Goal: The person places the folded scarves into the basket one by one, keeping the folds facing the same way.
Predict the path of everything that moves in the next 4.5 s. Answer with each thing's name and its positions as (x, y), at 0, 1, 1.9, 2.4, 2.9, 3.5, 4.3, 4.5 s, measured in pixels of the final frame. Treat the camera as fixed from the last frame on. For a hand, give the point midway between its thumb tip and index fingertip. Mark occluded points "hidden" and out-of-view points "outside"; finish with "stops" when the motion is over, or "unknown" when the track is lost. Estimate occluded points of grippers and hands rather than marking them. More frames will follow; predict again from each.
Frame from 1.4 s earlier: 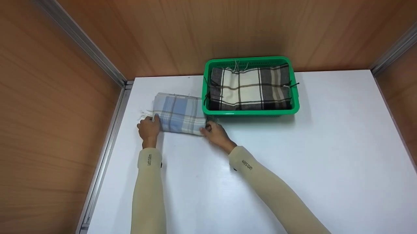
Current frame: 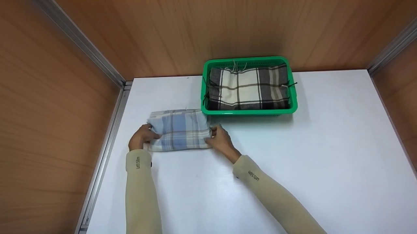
folded blue plaid scarf: (180, 131) (180, 131) (183, 140) (189, 143) (204, 144) (225, 141) (241, 131) hidden
left hand: (152, 130) (153, 130) (156, 142) (162, 141) (179, 141) (197, 138) (208, 131) unknown
right hand: (205, 134) (204, 129) (206, 140) (213, 144) (230, 144) (254, 141) (275, 132) unknown

